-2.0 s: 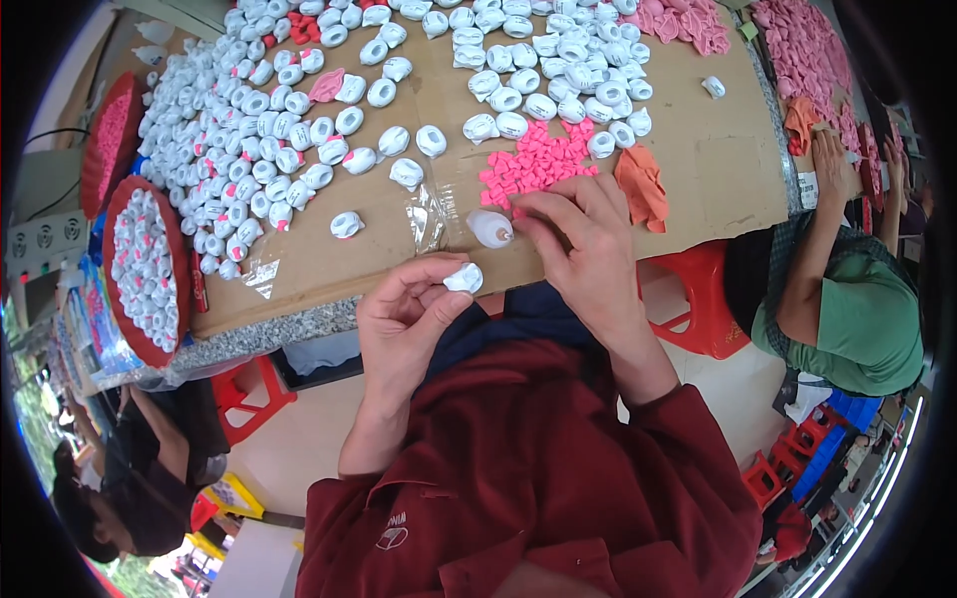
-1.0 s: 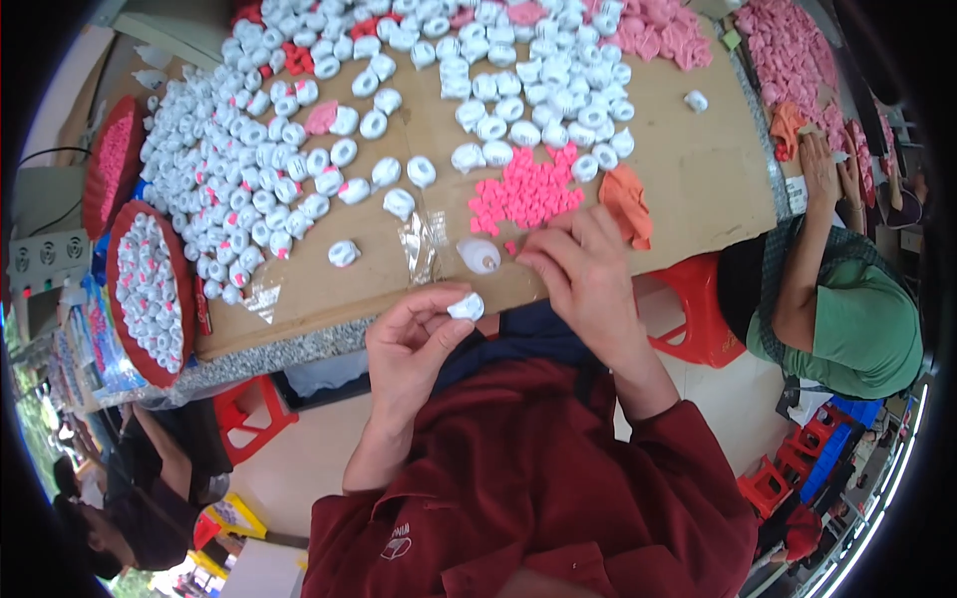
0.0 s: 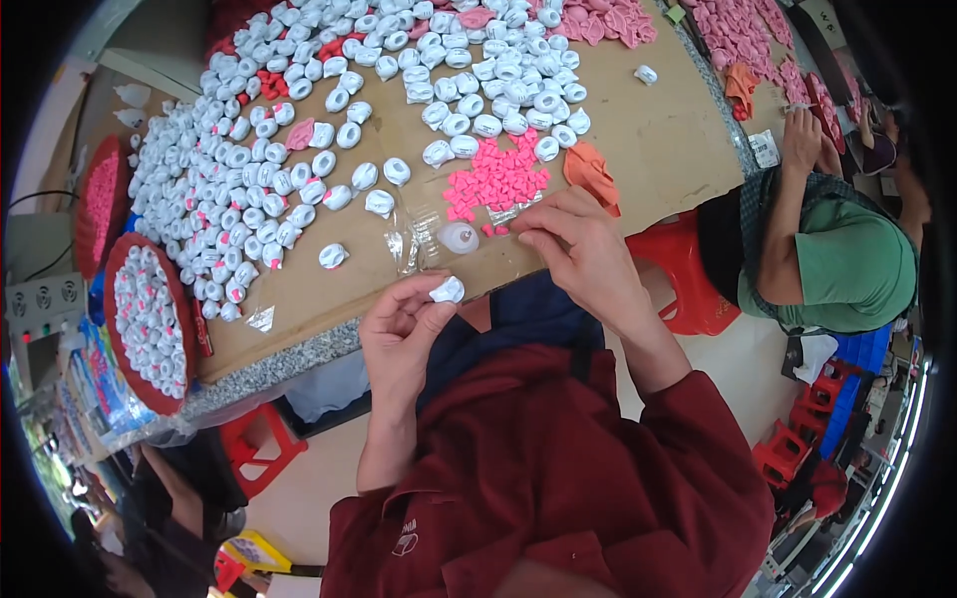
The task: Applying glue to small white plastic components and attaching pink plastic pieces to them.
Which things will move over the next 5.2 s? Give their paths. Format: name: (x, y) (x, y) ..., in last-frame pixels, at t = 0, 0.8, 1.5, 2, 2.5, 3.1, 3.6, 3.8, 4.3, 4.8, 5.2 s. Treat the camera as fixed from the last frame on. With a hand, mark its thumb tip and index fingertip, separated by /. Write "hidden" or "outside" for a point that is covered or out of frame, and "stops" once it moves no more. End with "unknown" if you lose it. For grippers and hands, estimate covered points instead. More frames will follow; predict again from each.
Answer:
small white plastic component: (447, 290) (451, 296) (448, 296) (468, 296) (480, 305) (404, 250) (349, 209) stops
small white plastic component: (380, 203) (380, 203) (380, 203) (380, 203) (380, 203) (385, 205) (393, 223) (425, 257) (427, 265) stops
translucent glue bottle: (458, 238) (458, 238) (458, 238) (458, 238) (458, 238) (458, 238) (533, 249) (554, 272) (541, 281) (542, 278) (555, 269)
tiny pink plastic piece: (501, 230) (501, 230) (484, 237) (497, 303) (494, 302) hidden hidden hidden hidden hidden hidden
left hand: (444, 306)/(433, 279) (450, 308)/(441, 282) (448, 313)/(436, 284) (467, 314)/(461, 285) (480, 316)/(483, 291) (389, 226)/(379, 191) (399, 234)/(391, 203) (412, 268)/(414, 232) (407, 274)/(418, 244) (407, 275)/(417, 247) (410, 281)/(420, 257)

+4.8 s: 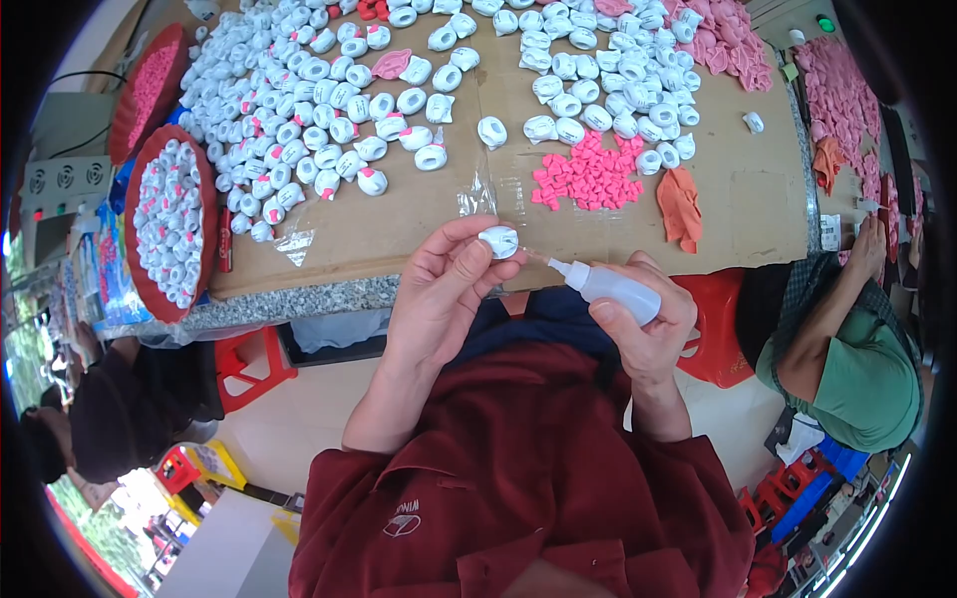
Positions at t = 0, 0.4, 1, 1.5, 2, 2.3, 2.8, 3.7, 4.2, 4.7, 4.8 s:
small white plastic component: (499, 241) (499, 247) (493, 271) (521, 281) (542, 288) (546, 292) (484, 235) (462, 172) stops
small white plastic component: (492, 132) (492, 132) (492, 132) (492, 132) (492, 132) (492, 132) (492, 132) (502, 234) stops
translucent glue bottle: (616, 292) (631, 287) (547, 232) (547, 232) (547, 232) (547, 232) (547, 232) (633, 286) (617, 286) stops
tiny pink plastic piece: hidden hidden hidden (596, 210) (560, 297) (556, 298) (494, 239) hidden hidden hidden hidden
left hand: (474, 243)/(492, 217) (476, 251)/(491, 228) (480, 288)/(485, 251) (506, 295)/(512, 257) (529, 303)/(533, 270) (535, 307)/(541, 276) (481, 257)/(481, 230) (510, 257)/(504, 213) stops
right hand: (587, 306)/(601, 268) (598, 304)/(615, 261) (575, 253)/(590, 226) (611, 222)/(614, 211) (572, 298)/(574, 283) (566, 298)/(572, 284) (564, 274)/(577, 250) (601, 302)/(622, 260) (591, 303)/(605, 264) stops

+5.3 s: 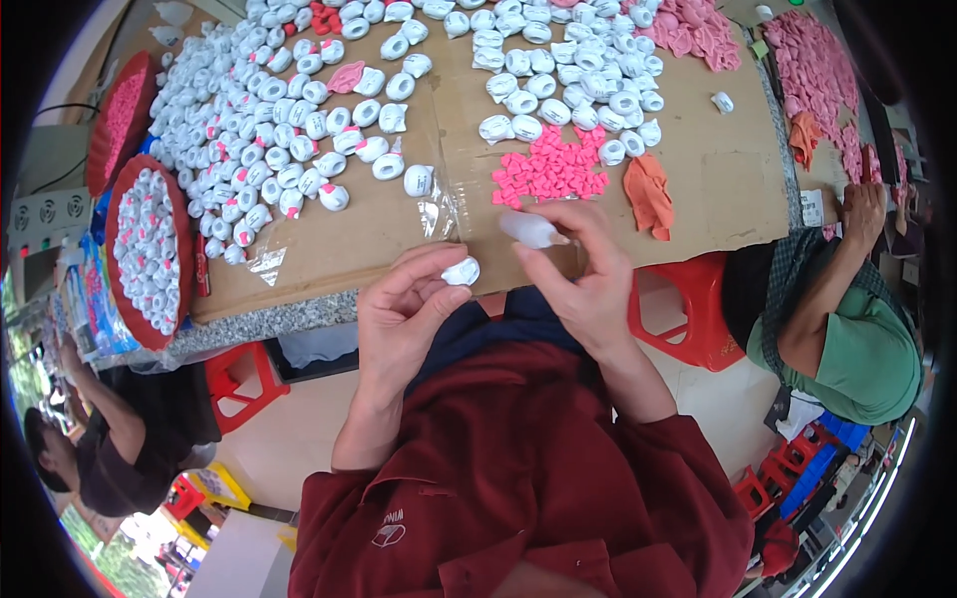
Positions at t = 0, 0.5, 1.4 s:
small white plastic component: (461, 272) (484, 277) (517, 281)
tiny pink plastic piece: hidden (544, 206) (524, 287)
left hand: (462, 295)/(456, 251) (479, 298)/(472, 260) (507, 294)/(510, 262)
right hand: (531, 251)/(540, 214) (569, 215)/(570, 202) (541, 280)/(545, 264)

